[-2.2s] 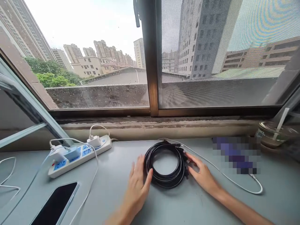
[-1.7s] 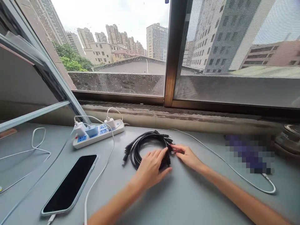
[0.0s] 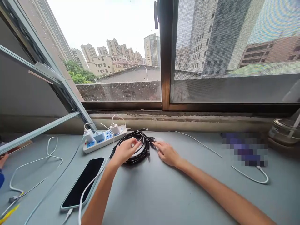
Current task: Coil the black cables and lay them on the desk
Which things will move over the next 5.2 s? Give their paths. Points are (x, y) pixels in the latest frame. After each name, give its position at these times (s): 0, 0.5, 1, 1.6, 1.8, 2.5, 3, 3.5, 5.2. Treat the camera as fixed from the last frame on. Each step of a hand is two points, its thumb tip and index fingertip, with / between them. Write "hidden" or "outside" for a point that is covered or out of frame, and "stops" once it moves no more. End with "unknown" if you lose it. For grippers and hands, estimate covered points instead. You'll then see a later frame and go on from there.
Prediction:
black HDMI cable: (134, 141) (116, 120) (155, 93) (181, 92) (187, 92) (183, 97) (179, 112) (179, 130) (197, 113)
left hand: (142, 141)/(138, 147) (116, 105)/(108, 112) (161, 89)/(152, 103) (128, 89)/(123, 96) (130, 85)/(117, 95) (131, 93)/(140, 122) (175, 107)/(178, 125) (175, 107)/(163, 91) (189, 113)/(193, 121)
right hand: (159, 151)/(153, 144) (159, 147)/(154, 143) (171, 97)/(159, 102) (257, 79)/(266, 73) (272, 80)/(279, 68) (255, 74)/(232, 85) (170, 121)/(176, 95) (183, 116)/(174, 108) (207, 117)/(228, 98)

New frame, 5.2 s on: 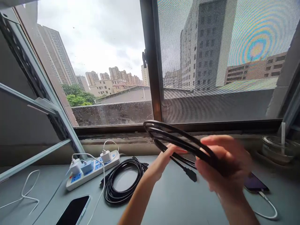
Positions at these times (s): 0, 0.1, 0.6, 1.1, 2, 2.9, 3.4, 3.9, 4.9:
black HDMI cable: (182, 145) (178, 134) (167, 135) (169, 142) (175, 145) (169, 142) (166, 144) (172, 149) (191, 147)
left hand: (178, 142)/(184, 148) (167, 133)/(173, 139) (151, 131)/(150, 124) (157, 133)/(155, 132) (156, 129)/(160, 127) (154, 135)/(155, 140) (146, 135)/(145, 146) (147, 128)/(144, 149) (172, 138)/(175, 159)
right hand: (184, 156)/(193, 144) (196, 133)/(197, 112) (176, 129)/(176, 114) (175, 131)/(176, 120) (183, 125)/(182, 120) (180, 127)/(184, 120) (180, 134)/(191, 144) (182, 136)/(183, 117) (209, 121)/(221, 123)

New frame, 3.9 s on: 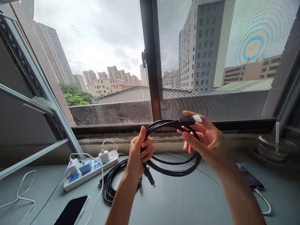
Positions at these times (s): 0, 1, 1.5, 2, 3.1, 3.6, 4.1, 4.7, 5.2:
black HDMI cable: (171, 147) (189, 145) (172, 160) (170, 172) (171, 168) (171, 167) (171, 168) (171, 171) (171, 171)
left hand: (146, 127)/(143, 148) (171, 137)/(174, 158) (161, 149)/(157, 160) (159, 168)/(156, 164) (181, 191)/(181, 179) (176, 190)/(178, 186) (174, 193)/(177, 182) (137, 153)/(134, 168) (132, 152)/(130, 159)
right hand: (181, 135)/(182, 116) (207, 120)/(219, 122) (184, 154)/(188, 154) (182, 166)/(185, 167) (180, 158)/(181, 150) (182, 157)/(181, 149) (183, 157)/(182, 149) (190, 160)/(188, 149) (190, 161)/(187, 151)

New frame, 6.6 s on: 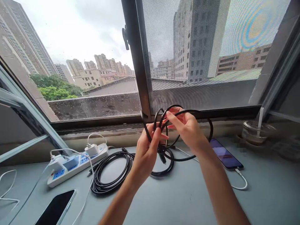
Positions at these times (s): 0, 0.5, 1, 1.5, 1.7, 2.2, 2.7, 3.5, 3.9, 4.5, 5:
black HDMI cable: (174, 131) (159, 124) (147, 121) (160, 136) (163, 133) (162, 123) (168, 118) (163, 139) (161, 136) (152, 146) (143, 145)
left hand: (162, 129)/(165, 127) (127, 114)/(130, 117) (107, 114)/(124, 118) (166, 163)/(166, 173) (163, 158)/(156, 165) (149, 145)/(167, 132) (141, 126)/(146, 124) (148, 139)/(141, 114) (152, 137)/(147, 135) (143, 129)/(137, 123) (137, 125)/(137, 121)
right hand: (166, 113)/(165, 115) (202, 107)/(188, 100) (186, 104)/(180, 107) (160, 114)/(160, 109) (164, 111)/(165, 105) (174, 108)/(170, 103) (176, 118)/(169, 105) (211, 101)/(202, 99) (198, 105)/(186, 102) (158, 127)/(153, 122) (143, 150)/(135, 135)

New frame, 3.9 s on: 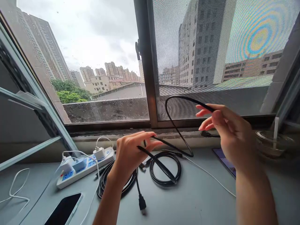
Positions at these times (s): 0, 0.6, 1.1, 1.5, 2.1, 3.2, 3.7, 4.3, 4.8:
black HDMI cable: (172, 142) (162, 151) (153, 150) (166, 129) (171, 148) (180, 149) (184, 136) (165, 123) (164, 129)
left hand: (162, 143)/(156, 140) (154, 134)/(147, 127) (147, 130)/(146, 126) (147, 124)/(147, 135) (154, 133)/(149, 145) (161, 137)/(163, 152) (176, 143)/(184, 175) (149, 126)/(153, 125) (151, 128)/(158, 129)
right hand: (212, 112)/(198, 109) (169, 133)/(163, 127) (153, 155)/(146, 140) (180, 124)/(178, 117) (172, 136)/(168, 124) (179, 134)/(175, 119) (185, 137)/(193, 114) (176, 121)/(181, 107) (174, 125)/(181, 106)

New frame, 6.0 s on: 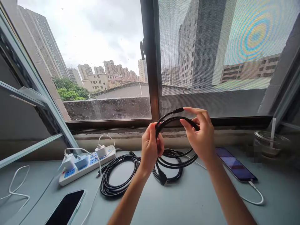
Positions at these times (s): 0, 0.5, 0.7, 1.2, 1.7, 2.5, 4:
black HDMI cable: (177, 140) (170, 140) (168, 138) (170, 142) (177, 142) (169, 139) (168, 163)
left hand: (154, 123)/(162, 126) (163, 127)/(157, 141) (159, 128)/(151, 143) (156, 125)/(151, 140) (163, 125)/(159, 139) (157, 126)/(151, 137) (155, 142)/(150, 143)
right hand: (182, 119)/(183, 111) (178, 120)/(179, 117) (177, 122)/(181, 130) (191, 116)/(173, 130) (184, 121)/(184, 121) (179, 129)/(178, 122) (181, 136)/(181, 137)

